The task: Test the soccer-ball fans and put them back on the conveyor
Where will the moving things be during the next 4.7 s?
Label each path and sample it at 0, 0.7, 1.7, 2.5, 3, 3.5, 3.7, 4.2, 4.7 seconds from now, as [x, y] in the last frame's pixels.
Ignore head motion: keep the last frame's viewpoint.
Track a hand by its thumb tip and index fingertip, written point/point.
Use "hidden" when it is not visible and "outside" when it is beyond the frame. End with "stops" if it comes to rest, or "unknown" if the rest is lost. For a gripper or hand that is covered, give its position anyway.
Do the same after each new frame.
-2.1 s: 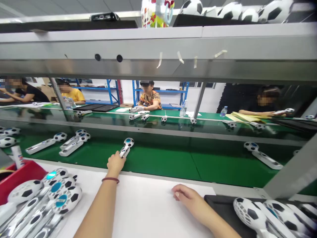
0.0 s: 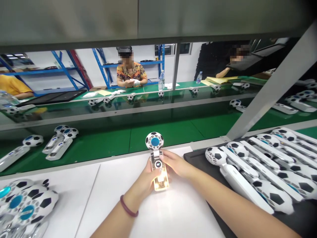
soccer-ball handheld fan: [157, 161] [158, 162] [162, 165] hidden [193, 128] [205, 116] [208, 113] stops
soccer-ball handheld fan: [55, 138] [55, 138] [55, 138] [55, 138] [55, 138] [55, 138] [55, 138] [101, 130] hidden
soccer-ball handheld fan: [63, 143] [63, 143] [63, 143] [63, 143] [63, 143] [63, 143] [63, 143] [111, 136] hidden
left hand: [164, 168]/[161, 157] [163, 168]/[161, 156] [168, 180]/[164, 159] [161, 172]/[166, 157] [159, 168]/[168, 165] [159, 162]/[164, 160] [133, 144]/[131, 140] [118, 135]/[112, 133] [161, 145]/[147, 124]
right hand: [159, 155]/[154, 154] [159, 157]/[155, 155] [159, 158]/[156, 157] [167, 151]/[166, 146] unknown

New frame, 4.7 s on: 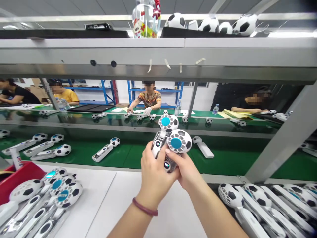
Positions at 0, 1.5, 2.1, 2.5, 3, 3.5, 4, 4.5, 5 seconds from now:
soccer-ball handheld fan: [162, 135] [150, 159] [156, 167] [158, 170] [159, 171] [158, 171] [160, 172] stops
soccer-ball handheld fan: [176, 149] [175, 161] stops
left hand: [177, 165]/[168, 145] [151, 158]/[147, 150] [158, 172]/[156, 166] [162, 178]/[158, 165] [162, 179]/[159, 165] [162, 178]/[158, 165] [163, 180]/[159, 166] [164, 185]/[161, 167] [163, 184]/[161, 167]
right hand: [165, 149]/[163, 142] [170, 162]/[170, 155] [173, 167]/[175, 161] [173, 170]/[174, 159] [172, 170]/[173, 159] [171, 170]/[172, 159] [172, 170]/[172, 159] [172, 171]/[174, 157] [172, 171]/[174, 155]

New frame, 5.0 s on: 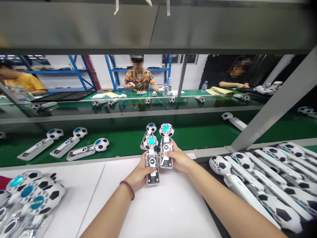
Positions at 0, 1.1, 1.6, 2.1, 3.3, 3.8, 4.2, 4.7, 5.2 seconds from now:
soccer-ball handheld fan: [152, 160] hidden hidden [116, 127] [130, 122] stops
soccer-ball handheld fan: [166, 145] hidden hidden [251, 113] [222, 123] stops
soccer-ball handheld fan: [89, 149] [89, 149] [89, 149] hidden [140, 148] [137, 159] [147, 161] stops
soccer-ball handheld fan: [148, 134] [148, 134] [148, 134] [148, 134] [187, 127] [184, 141] [170, 154] [173, 150] [172, 150]

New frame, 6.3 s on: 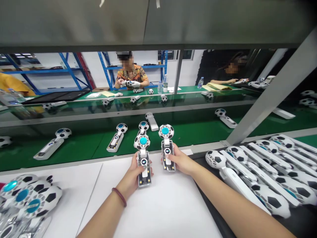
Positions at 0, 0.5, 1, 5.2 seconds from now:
soccer-ball handheld fan: [144, 160] [144, 160] [144, 160] [163, 125]
soccer-ball handheld fan: [117, 138] [117, 138] [117, 138] [181, 131]
left hand: [149, 167]/[143, 152] [150, 168]/[143, 153] [151, 168]/[144, 153] [193, 124]/[180, 123]
right hand: [165, 155]/[166, 144] [167, 158]/[166, 143] [167, 158]/[166, 143] [178, 138]/[178, 132]

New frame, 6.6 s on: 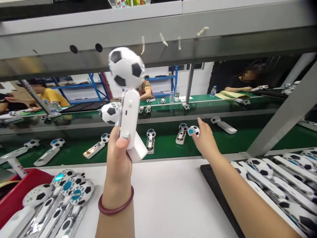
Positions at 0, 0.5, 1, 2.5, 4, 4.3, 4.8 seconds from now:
soccer-ball handheld fan: [195, 134] [204, 136] [222, 141] stops
soccer-ball handheld fan: [126, 131] [177, 128] [169, 141] [161, 161] [163, 163] stops
soccer-ball handheld fan: [128, 96] [207, 127] [196, 140] [181, 156] [179, 157] stops
left hand: [128, 133]/[131, 128] [198, 169]/[181, 132] [176, 136]/[163, 118] [165, 168]/[161, 154] [167, 169]/[161, 155] [168, 170]/[161, 155] [170, 172]/[161, 154]
right hand: [192, 132]/[197, 118] [212, 125]/[200, 118] [197, 125]/[188, 128] [181, 163]/[179, 150] [179, 166]/[177, 151] [179, 169]/[176, 151] [179, 170]/[176, 147]

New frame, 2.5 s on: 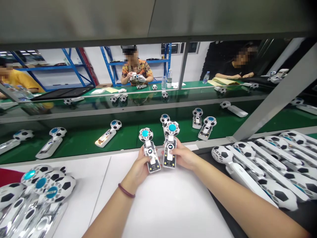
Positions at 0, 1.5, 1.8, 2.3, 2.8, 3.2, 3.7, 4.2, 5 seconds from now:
soccer-ball handheld fan: [150, 150] [152, 152] [152, 151] [154, 151] [154, 152] [154, 152] [131, 143] [103, 132] [140, 124]
soccer-ball handheld fan: [170, 144] [169, 146] [169, 146] [168, 146] [168, 146] [168, 145] [225, 138] [253, 107] [184, 110]
left hand: [153, 158]/[150, 144] [155, 159]/[150, 144] [156, 159]/[150, 144] [159, 162]/[150, 143] stops
right hand: [170, 152]/[169, 138] [168, 155]/[167, 139] [168, 158]/[166, 139] [168, 159]/[166, 135] [169, 158]/[167, 135] [168, 157]/[167, 134] [195, 137]/[190, 133] [218, 103]/[210, 101] unknown

